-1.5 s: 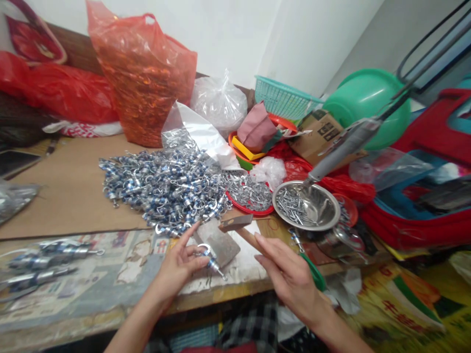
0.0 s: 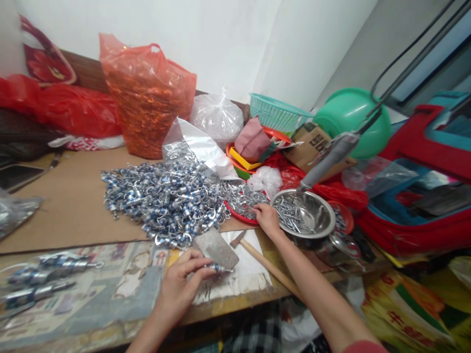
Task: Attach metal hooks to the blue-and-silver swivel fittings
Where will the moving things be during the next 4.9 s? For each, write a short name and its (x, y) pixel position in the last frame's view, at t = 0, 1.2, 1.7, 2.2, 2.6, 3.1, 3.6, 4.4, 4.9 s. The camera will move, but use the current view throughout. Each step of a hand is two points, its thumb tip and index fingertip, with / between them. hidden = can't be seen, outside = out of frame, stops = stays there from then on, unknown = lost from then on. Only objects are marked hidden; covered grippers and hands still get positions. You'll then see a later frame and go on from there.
wooden-handled hammer: (268, 264) (268, 264) (268, 264) (268, 264) (268, 264) (268, 264) (268, 264) (266, 259) (264, 275)
blue-and-silver swivel hook: (216, 268) (210, 264) (206, 268) (210, 267) (210, 270) stops
left hand: (211, 268)/(216, 265) (207, 258)/(210, 265) (212, 270)/(204, 246) (210, 266)/(198, 253) stops
right hand: (254, 209)/(251, 210) (223, 277)/(207, 274) (211, 277)/(208, 270) (243, 205)/(244, 200) (248, 210)/(248, 205) (243, 214)/(241, 207) (212, 264)/(203, 243) (263, 260)/(259, 251) (258, 279)/(242, 257)

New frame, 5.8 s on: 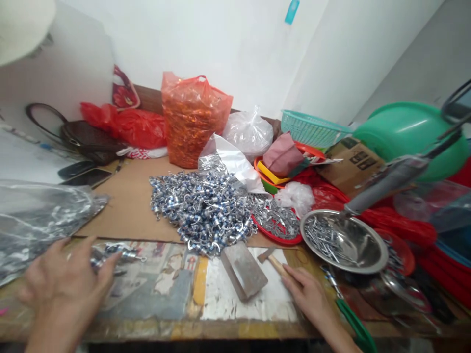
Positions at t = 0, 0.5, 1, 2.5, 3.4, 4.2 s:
wooden-handled hammer: (287, 277) (311, 294) stops
blue-and-silver swivel hook: hidden hidden hidden (237, 273) (246, 276) (246, 281)
left hand: (123, 253)/(121, 232) (179, 228)/(187, 223) unknown
right hand: (286, 274)/(282, 263) (258, 215)/(260, 208) (273, 221)/(271, 222) (248, 272)/(246, 259) (259, 288)/(247, 278) (251, 290)/(248, 281)

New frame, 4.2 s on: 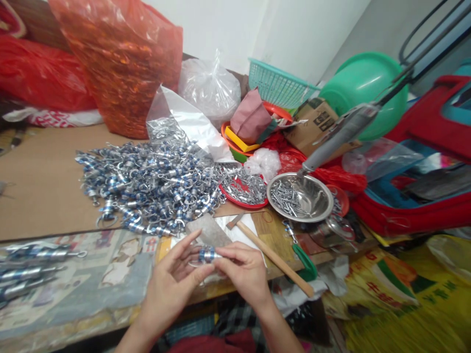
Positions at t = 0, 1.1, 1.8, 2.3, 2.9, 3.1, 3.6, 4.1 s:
wooden-handled hammer: (271, 255) (271, 255) (262, 247) (262, 269) (258, 244) (261, 248) stops
left hand: (209, 259)/(201, 233) (204, 261)/(197, 221) (204, 262)/(196, 221) (204, 262)/(196, 221) (206, 258)/(206, 256) (203, 255)/(207, 256) (203, 257)/(208, 253) (206, 257)/(202, 238)
right hand: (212, 262)/(209, 254) (211, 253)/(209, 257) (252, 241)/(252, 230) (254, 266)/(236, 245) (246, 231)/(242, 220) (251, 205)/(247, 201) (251, 193)/(249, 187) (213, 250)/(211, 230)

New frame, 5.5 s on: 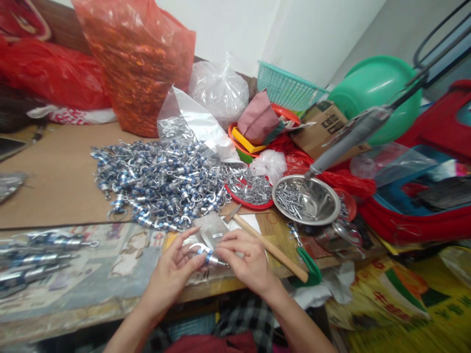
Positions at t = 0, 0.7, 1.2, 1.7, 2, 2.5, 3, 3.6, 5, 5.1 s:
wooden-handled hammer: (268, 245) (268, 245) (268, 245) (268, 245) (268, 245) (262, 244) (268, 268) (266, 242) stops
left hand: (209, 252)/(200, 229) (209, 248)/(201, 222) (207, 248)/(201, 221) (206, 249)/(202, 221) (207, 249)/(202, 221) (206, 248)/(202, 221) (207, 249)/(200, 220) (205, 249)/(205, 249) (209, 254)/(219, 249) (209, 254)/(218, 251)
right hand: (217, 249)/(211, 246) (232, 231)/(224, 236) (209, 240)/(209, 247) (203, 241)/(199, 235) (203, 241)/(205, 227) (251, 237)/(250, 231) (253, 263)/(235, 244) (252, 208)/(246, 205) (222, 249)/(222, 257) (221, 250)/(221, 257)

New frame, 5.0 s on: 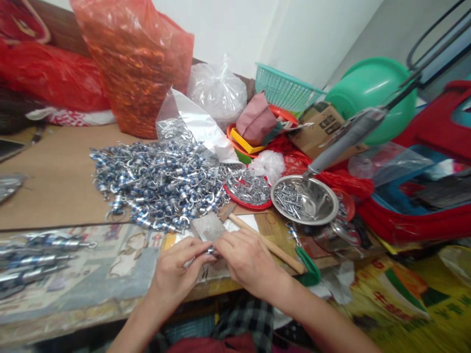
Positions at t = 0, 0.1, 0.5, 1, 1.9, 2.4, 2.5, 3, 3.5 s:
blue-and-silver swivel hook: (210, 251) (211, 252) (214, 252) (211, 251) (206, 258) (207, 254) (207, 254) (201, 247) (202, 244)
left hand: (208, 254)/(217, 249) (208, 254)/(217, 251) (207, 252)/(210, 254) (205, 251)/(209, 255) (209, 253)/(203, 231) (204, 251)/(196, 226) (204, 251)/(196, 226) (202, 251)/(195, 228) (204, 250)/(203, 237)
right hand: (221, 249)/(221, 257) (219, 250)/(219, 256) (226, 263)/(212, 262) (227, 264)/(210, 261) (247, 197)/(241, 196) (219, 227)/(218, 234) (211, 239)/(209, 245) (204, 259)/(200, 259) (206, 254)/(206, 257)

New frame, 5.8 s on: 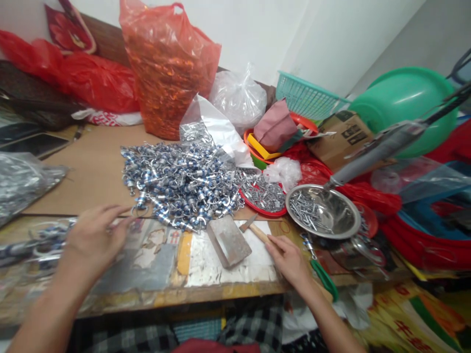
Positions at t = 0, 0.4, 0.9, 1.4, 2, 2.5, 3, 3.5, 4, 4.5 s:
wooden-handled hammer: (274, 248) (291, 258) stops
blue-and-silver swivel hook: hidden (172, 229) (196, 238) (232, 252) (232, 251) (232, 251) (233, 254) (231, 253) (228, 257) (228, 255)
right hand: (269, 243)/(265, 236) (261, 203)/(262, 197) (264, 198)/(260, 196) (269, 198)/(263, 193) (266, 197)/(265, 189) (241, 245)/(232, 228) (243, 245)/(231, 228) (235, 265)/(233, 251) (243, 274)/(229, 271) (231, 267)/(227, 260)

